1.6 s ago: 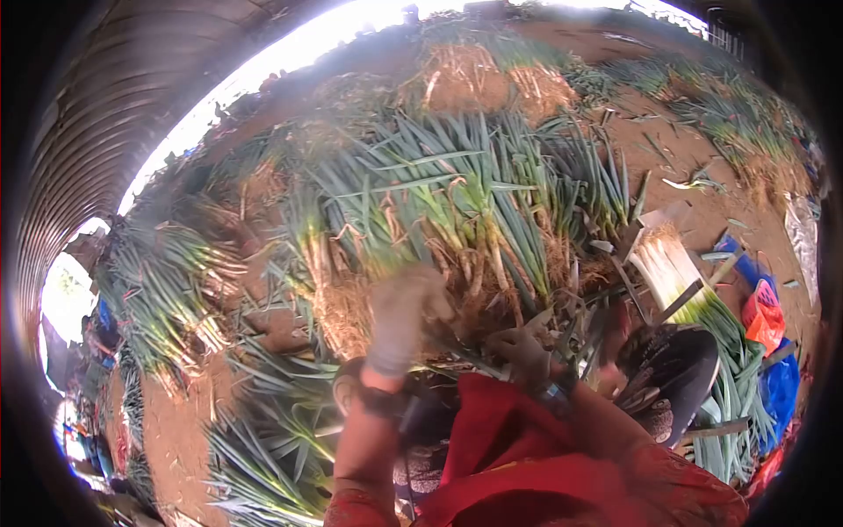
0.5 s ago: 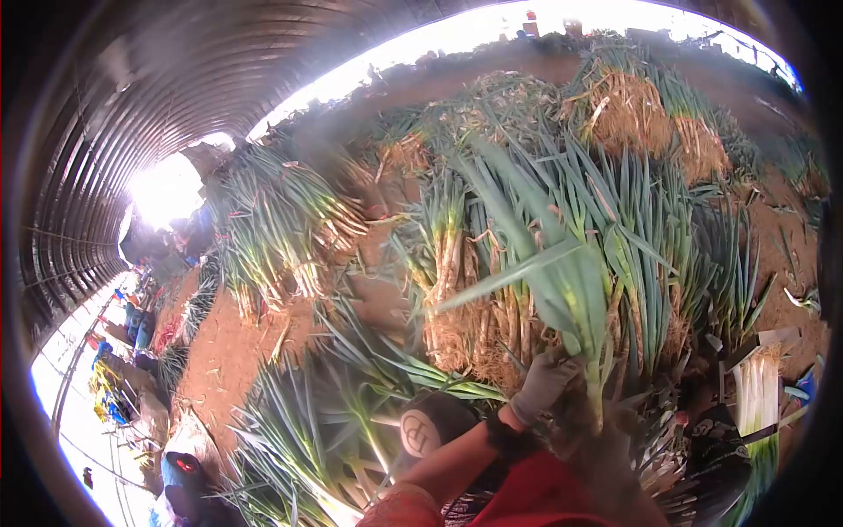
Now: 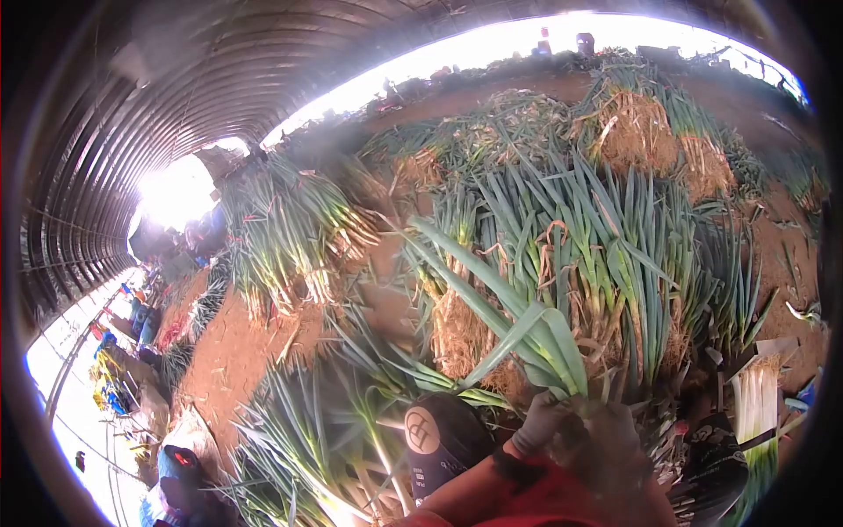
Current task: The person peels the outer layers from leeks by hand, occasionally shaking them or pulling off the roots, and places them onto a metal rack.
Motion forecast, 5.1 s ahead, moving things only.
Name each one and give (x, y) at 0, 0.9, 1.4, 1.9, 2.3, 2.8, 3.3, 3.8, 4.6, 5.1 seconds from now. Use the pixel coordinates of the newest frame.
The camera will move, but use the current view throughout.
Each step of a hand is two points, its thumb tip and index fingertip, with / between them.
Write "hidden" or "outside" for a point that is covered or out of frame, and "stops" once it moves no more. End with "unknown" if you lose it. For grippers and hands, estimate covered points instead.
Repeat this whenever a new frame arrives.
leek with long green leaves: (553, 362) (558, 332) (574, 312) (561, 358) (550, 349) (536, 341) (524, 338) (506, 344) (482, 346) (514, 341)
left hand: (574, 400)/(579, 398) (567, 367)/(570, 360) (584, 361)/(582, 355) (588, 393)/(594, 386) (603, 449)/(609, 442) (544, 361)/(554, 355) (537, 340)/(557, 341) (521, 348)/(537, 355) (501, 348)/(523, 346) (525, 343)/(538, 329)
right hand: (591, 409)/(585, 414) (577, 443)/(578, 431) (605, 420)/(606, 406) (610, 417)/(619, 395) (608, 412)/(613, 391) (607, 418)/(616, 392) (568, 389)/(571, 373) (559, 390)/(566, 381) (610, 403)/(612, 402) (550, 384)/(556, 373)

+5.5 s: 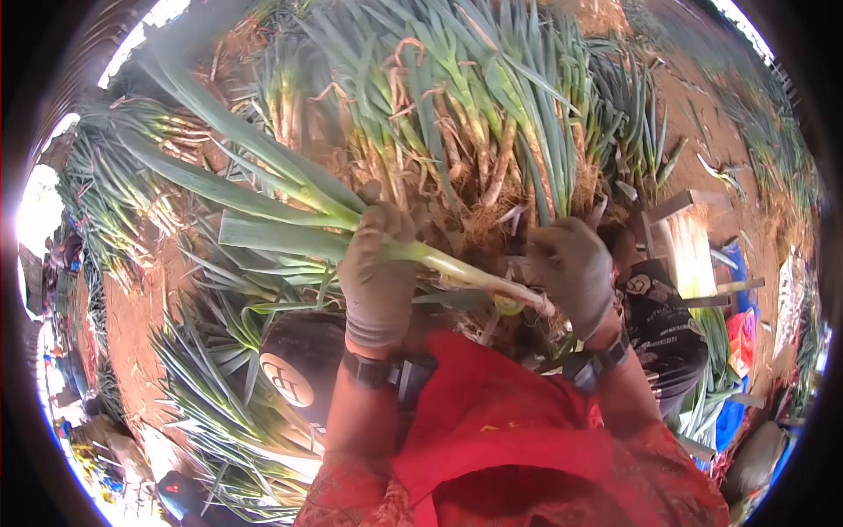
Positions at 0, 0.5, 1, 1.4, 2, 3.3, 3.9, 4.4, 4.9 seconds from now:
leek with long green leaves: (362, 231) (374, 224) (379, 214) (377, 216) (371, 224) (279, 324) (319, 372) (340, 394) (351, 409)
left hand: (382, 223)/(382, 188) (412, 220)/(397, 201) (395, 217)/(408, 194) (406, 207)/(420, 189) (386, 209)/(395, 192) (277, 298)/(279, 287) (332, 351)/(319, 333) (353, 379)/(316, 359) (355, 401)/(314, 382)
right hand: (535, 249)/(537, 239) (480, 346)/(482, 335) (463, 312)/(469, 280) (464, 354)/(472, 335) (484, 360)/(488, 350) (527, 314)/(527, 281) (469, 253)/(475, 223) (442, 280)/(442, 244) (502, 331)/(499, 304)

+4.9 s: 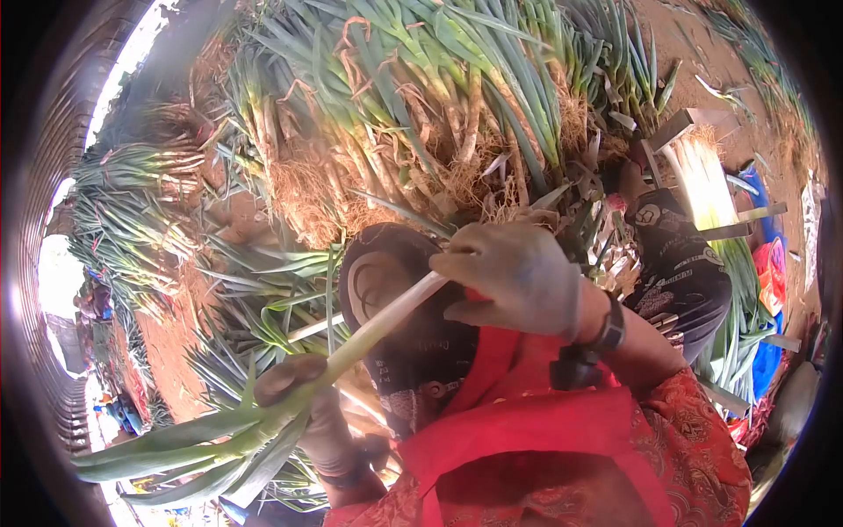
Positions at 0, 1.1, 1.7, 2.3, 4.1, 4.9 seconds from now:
leek with long green leaves: (310, 386) (320, 414) (343, 420) (324, 426) (262, 383) (272, 383)
left hand: (319, 379)/(285, 364) (365, 422)/(347, 412) (340, 421)/(348, 430) (363, 454)/(353, 412) (270, 361)/(257, 370) (283, 358)/(273, 370)
right hand: (461, 292)/(449, 264) (454, 302)/(453, 295) (443, 301)/(437, 289) (416, 328)/(410, 322) (557, 238)/(561, 216) (516, 282)/(524, 272)

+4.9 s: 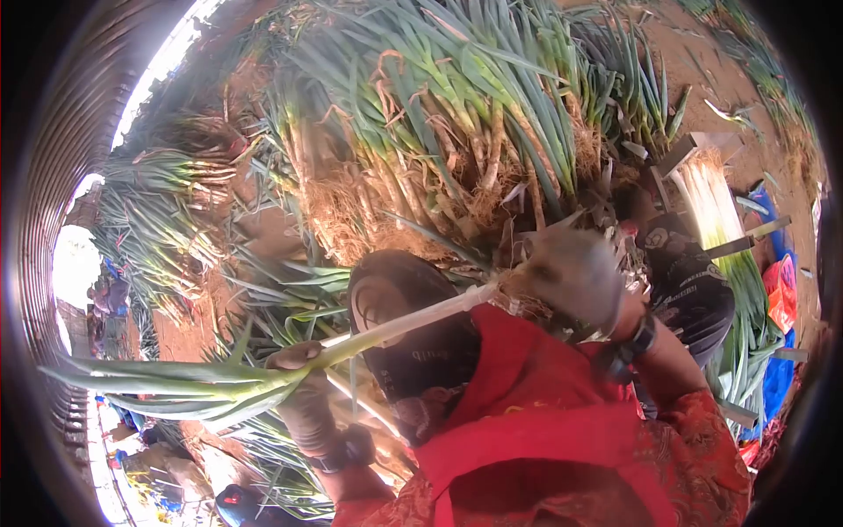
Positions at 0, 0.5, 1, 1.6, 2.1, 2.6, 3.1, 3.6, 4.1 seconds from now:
leek with long green leaves: (306, 365) (314, 381) (308, 355) (308, 357) (328, 348) (267, 241) (345, 188) (355, 198) (402, 194)
thick leek with a bent leaf: (515, 108) (515, 108) (515, 108) (515, 108) (515, 108) (515, 108) (504, 92) (480, 125) (459, 180)
left hand: (314, 349)/(304, 359) (342, 372)/(318, 378) (315, 351)/(306, 354) (306, 351)/(297, 355) (311, 352)/(313, 328) (201, 220)/(234, 219) (372, 160)/(378, 187) (428, 195)/(430, 200) (462, 197)/(458, 181)
right hand: (529, 285)/(536, 277) (450, 316)/(455, 310) (539, 230)/(523, 239) (494, 283)/(497, 260) (475, 325)/(462, 270) (565, 218)/(567, 212) (513, 131)/(520, 128) (514, 206)/(507, 192) (497, 254)/(480, 236)

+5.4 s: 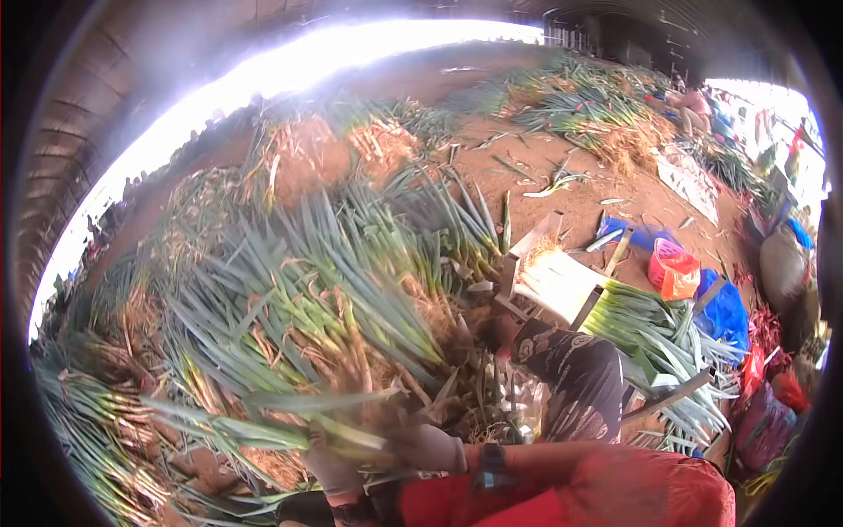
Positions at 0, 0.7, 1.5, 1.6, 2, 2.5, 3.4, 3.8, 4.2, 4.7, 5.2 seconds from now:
leek with long green leaves: (303, 443) (287, 438) (286, 448) (301, 448) (315, 441) (310, 449) (276, 472) (271, 484) (259, 495) (289, 489) (306, 468)
thick leek with a bent leaf: (323, 424) (298, 418) (315, 400) (305, 432) (315, 419) (310, 429) (271, 451) (270, 462) (261, 472) (287, 466) (309, 461)
left hand: (314, 423)/(318, 415) (331, 430)/(327, 424) (321, 433)/(312, 420) (331, 431)/(317, 415) (364, 433)/(352, 420) (345, 436)/(338, 421) (302, 451)/(301, 446) (286, 462)/(275, 448) (272, 473)/(265, 461) (337, 475)/(330, 465) (340, 463)/(333, 440)
right hand: (389, 453)/(381, 443) (367, 436)/(358, 417) (416, 439)/(393, 408) (420, 455)/(390, 435) (380, 453)/(366, 429) (380, 448)/(361, 424) (396, 463)/(381, 453) (403, 454)/(388, 442) (488, 425)/(482, 423) (362, 461)/(345, 452) (396, 467)/(399, 470)

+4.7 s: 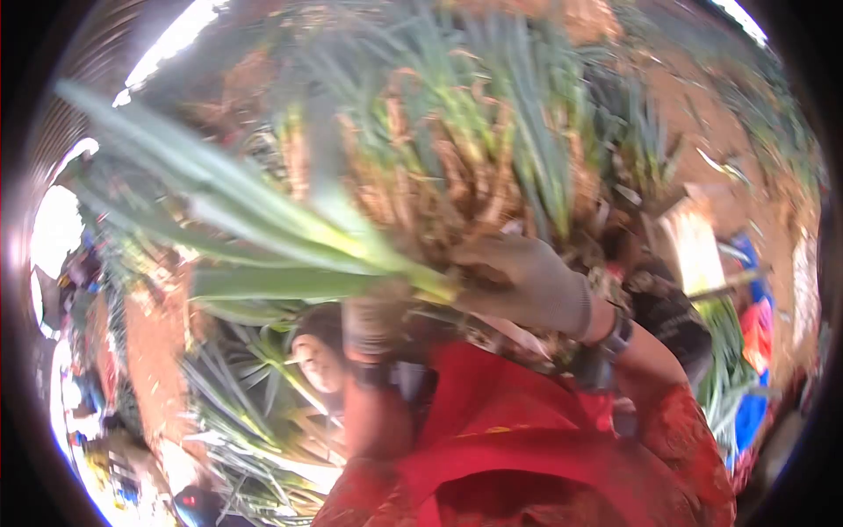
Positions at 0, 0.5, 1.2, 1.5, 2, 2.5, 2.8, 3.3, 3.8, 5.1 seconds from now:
leek with long green leaves: (349, 286) (399, 271) (434, 269) (465, 286) (468, 265) (415, 253) (389, 254) (348, 266) (367, 257) (610, 403)
thick leek with a bent leaf: (382, 260) (444, 259) (469, 254) (497, 275) (481, 245) (434, 241) (413, 251) (351, 253) (377, 236) (622, 374)
left hand: (415, 293)/(414, 278) (453, 286)/(457, 253) (485, 288)/(488, 267) (511, 292)/(510, 274) (508, 268)/(504, 247) (452, 241)/(455, 236) (416, 237)/(418, 232) (367, 240)/(371, 242) (387, 239)/(379, 215) unknown
right hand: (482, 296)/(469, 275) (506, 323)/(504, 329) (546, 350)/(546, 346) (596, 351)/(602, 348) (529, 305)/(513, 340) (564, 370)/(530, 388) (583, 408)/(576, 434) (597, 344)/(602, 325) (514, 357)/(514, 314) (516, 376)/(537, 279)

